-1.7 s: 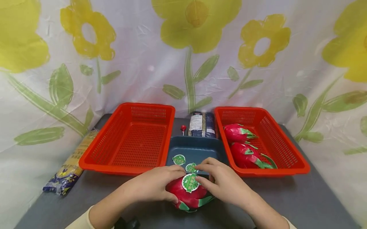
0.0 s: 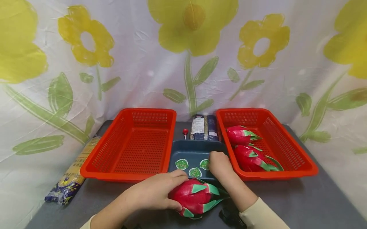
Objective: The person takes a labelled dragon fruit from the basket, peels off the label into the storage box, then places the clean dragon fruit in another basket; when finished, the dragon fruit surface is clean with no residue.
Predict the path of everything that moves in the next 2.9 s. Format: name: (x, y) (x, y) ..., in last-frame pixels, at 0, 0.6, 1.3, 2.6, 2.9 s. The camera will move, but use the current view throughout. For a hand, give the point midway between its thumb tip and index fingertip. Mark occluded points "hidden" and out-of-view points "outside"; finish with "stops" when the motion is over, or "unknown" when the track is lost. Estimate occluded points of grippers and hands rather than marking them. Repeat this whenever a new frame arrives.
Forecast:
pink dragon fruit: (195, 198) (195, 197) (196, 197) (199, 189) (219, 123)
left hand: (182, 194) (183, 194) (186, 193) (190, 175) (208, 110)
right hand: (205, 164) (197, 155) (271, 126) (288, 146) (287, 146)

